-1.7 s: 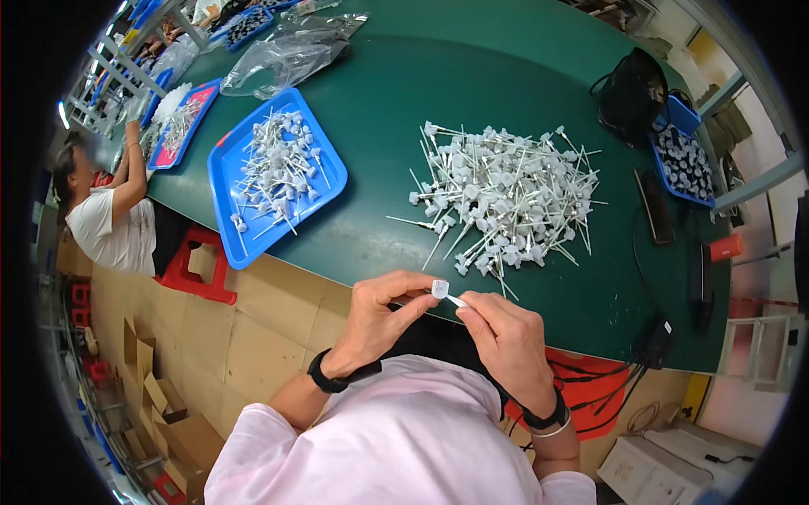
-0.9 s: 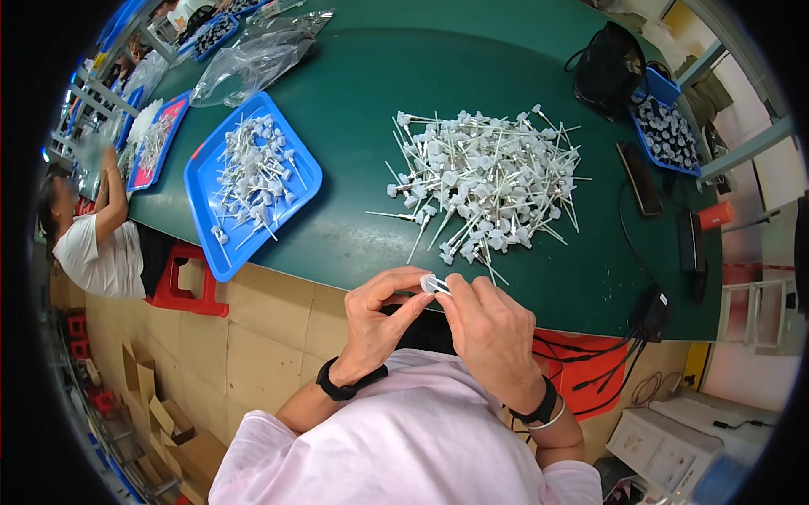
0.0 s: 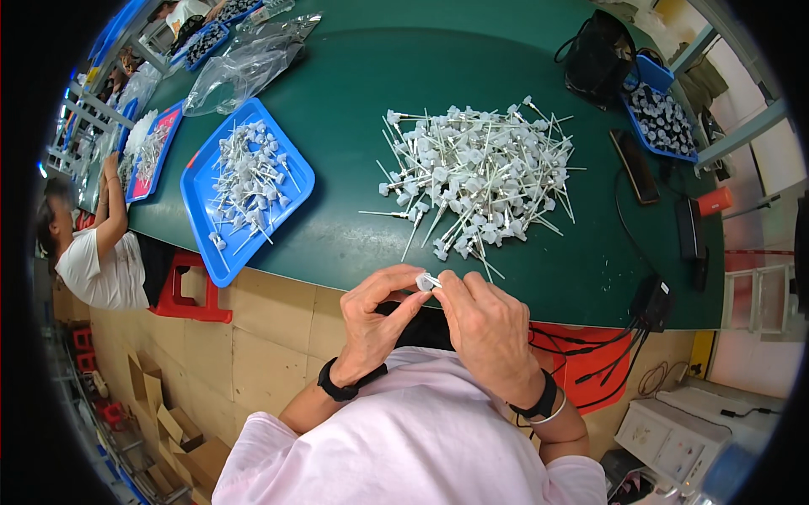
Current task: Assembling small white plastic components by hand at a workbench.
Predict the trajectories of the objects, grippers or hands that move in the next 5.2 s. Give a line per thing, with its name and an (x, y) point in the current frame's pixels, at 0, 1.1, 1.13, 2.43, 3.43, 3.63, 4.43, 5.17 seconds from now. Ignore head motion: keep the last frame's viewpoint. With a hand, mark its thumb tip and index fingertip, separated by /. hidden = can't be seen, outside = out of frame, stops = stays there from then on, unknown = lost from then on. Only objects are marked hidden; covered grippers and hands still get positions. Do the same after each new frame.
white-tipped metal tweezers: (444, 288) (444, 295) (445, 295) (440, 298) (437, 295) (437, 295) (432, 296) (474, 294)
left hand: (424, 295)/(422, 274) (419, 302)/(423, 282) (419, 302)/(423, 281) (411, 293)/(417, 282) (413, 293)/(422, 277) (413, 295)/(422, 277) (411, 297)/(419, 280) (247, 202)/(225, 178)
right hand: (439, 293)/(449, 287) (445, 296)/(446, 306) (446, 297)/(449, 305) (437, 307)/(439, 290) (431, 303)/(437, 290) (432, 302)/(438, 290) (432, 296)/(431, 311) (474, 297)/(467, 296)

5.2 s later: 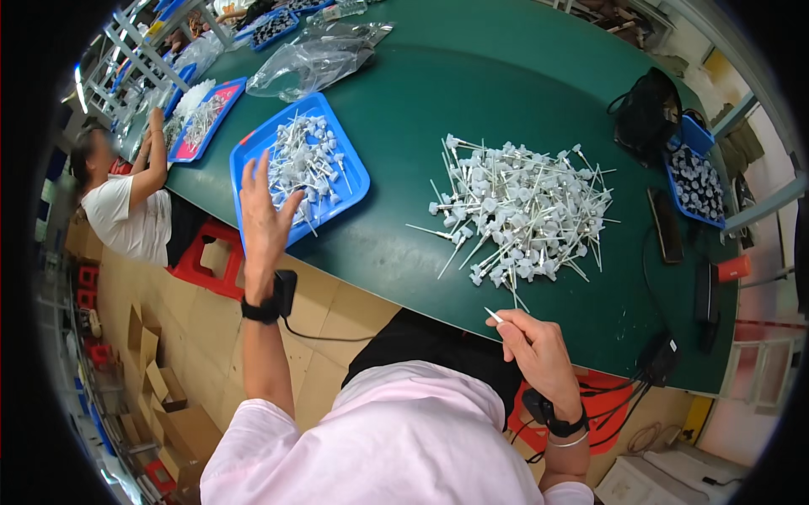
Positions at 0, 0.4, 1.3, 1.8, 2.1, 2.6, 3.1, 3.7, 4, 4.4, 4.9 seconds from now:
white-tipped metal tweezers: (501, 321) (514, 325) (479, 309) (477, 311) (478, 313) (476, 314) (477, 315) (479, 319) (479, 318) (486, 318) (480, 323)
white plastic component with thin stem: (437, 232) (443, 249) (457, 296) (457, 300) (457, 301) (457, 304) (457, 305) (458, 307) (458, 306) (451, 305) (448, 303)
left hand: (303, 189)/(286, 162) (450, 244)/(452, 235) (453, 306)/(460, 289) (450, 308)/(459, 294) (451, 310)/(461, 295) (453, 316)/(461, 300) unknown
right hand: (501, 323)/(494, 321) (512, 328)/(504, 323) (471, 315)/(483, 303) (469, 317)/(482, 308) (470, 319)/(484, 311) (471, 320)/(481, 311) (473, 322)/(483, 314) (481, 319)/(479, 326) (480, 318)/(474, 329) (488, 321)/(493, 324) (476, 328)/(483, 323)

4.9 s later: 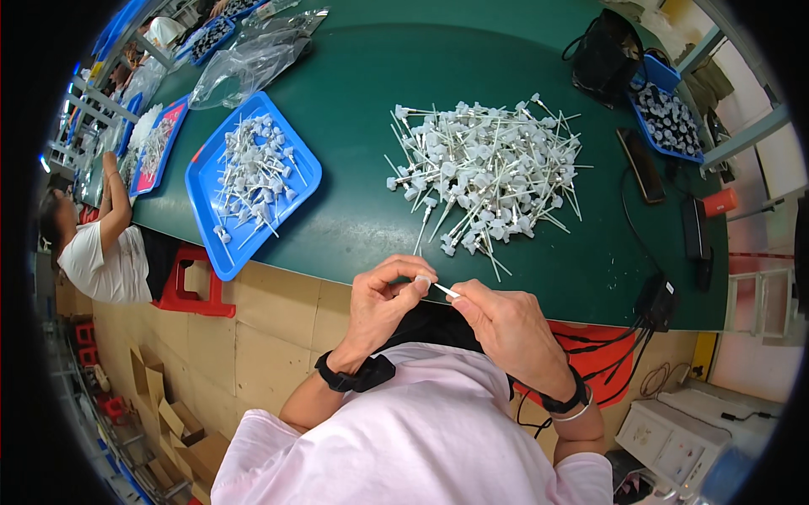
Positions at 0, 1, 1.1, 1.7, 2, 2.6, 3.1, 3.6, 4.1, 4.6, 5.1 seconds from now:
white-tipped metal tweezers: (458, 297) (448, 296) (448, 296) (443, 297) (466, 289) (461, 289) (461, 292) (465, 292) (494, 294) (500, 289) (456, 282)
white plastic component with thin stem: (421, 282) (427, 287) (427, 286) (424, 288) (423, 289) (409, 285) (408, 276) (401, 271) hidden hidden hidden
white plastic component with thin stem: (425, 221) (425, 221) (425, 221) (425, 221) (425, 221) (425, 221) (425, 221) (425, 221) (425, 221) (414, 216) (427, 262)
left hand: (423, 285)/(432, 279) (427, 298)/(436, 281) (427, 298)/(436, 281) (425, 299)/(431, 280) (424, 297)/(426, 279) (405, 286)/(414, 277) (403, 281)/(414, 270) (396, 270)/(405, 262) (348, 203)/(347, 198) (420, 222)/(411, 220) (426, 273)/(435, 260)
right hand: (454, 303)/(462, 296) (443, 303)/(452, 292) (444, 303)/(452, 293) (445, 298)/(448, 308) (467, 292)/(469, 298) (457, 293)/(460, 294) (458, 296)/(458, 294) (466, 294)/(460, 294) (493, 296)/(485, 293) (499, 295)/(492, 284) (453, 290)/(450, 270)

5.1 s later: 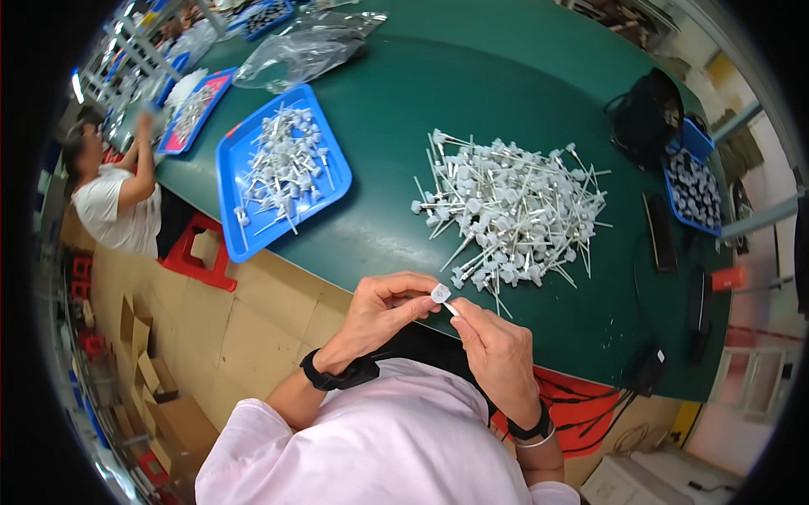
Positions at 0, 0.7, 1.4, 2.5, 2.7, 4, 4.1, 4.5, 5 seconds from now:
white-tipped metal tweezers: (459, 316) (469, 316) (473, 307) (457, 309) (457, 310) (465, 316) stops
right hand: (454, 322)/(455, 303) (451, 320)/(458, 304) (450, 312)/(461, 287) (452, 318)/(465, 298) (455, 318)/(462, 300) (462, 323)/(465, 308) (462, 322)/(466, 309) (465, 318)/(459, 324) (461, 317)/(457, 326)

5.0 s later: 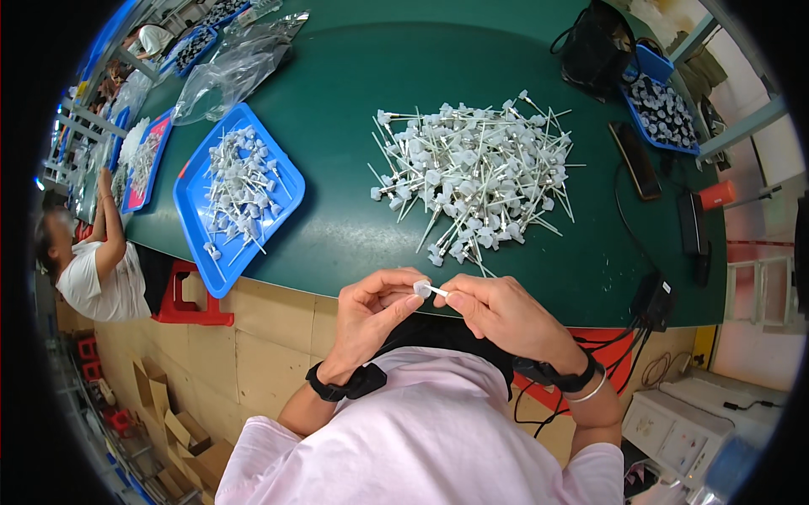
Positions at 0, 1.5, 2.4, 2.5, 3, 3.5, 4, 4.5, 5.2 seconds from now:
right hand: (447, 295)/(446, 305) (452, 301)/(452, 290) (449, 310)/(452, 285) (448, 311)/(452, 287) (444, 304)/(453, 282) (443, 302)/(453, 277) (457, 306)/(454, 276) stops

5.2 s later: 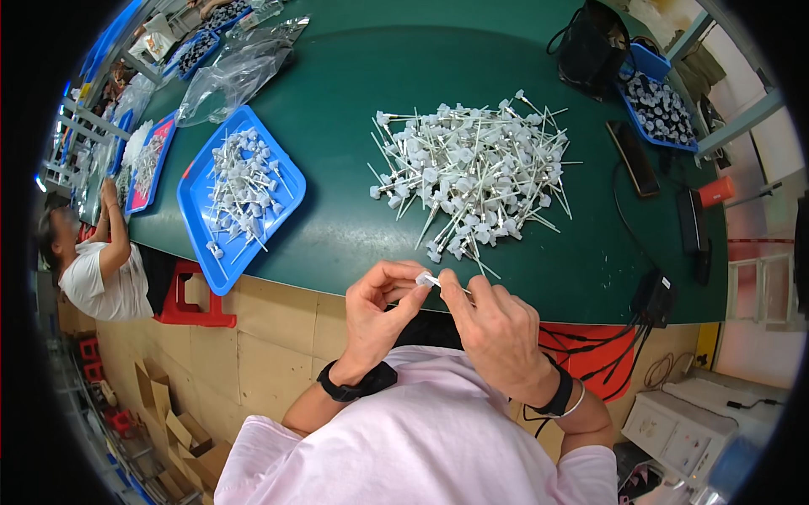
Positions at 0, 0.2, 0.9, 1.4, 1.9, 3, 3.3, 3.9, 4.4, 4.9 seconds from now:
right hand: (460, 301)/(450, 274) (459, 305)/(450, 274) (457, 305)/(455, 290) (470, 310)/(463, 282) (463, 305)/(465, 282) (454, 304)/(455, 284) (454, 305)/(454, 284) stops

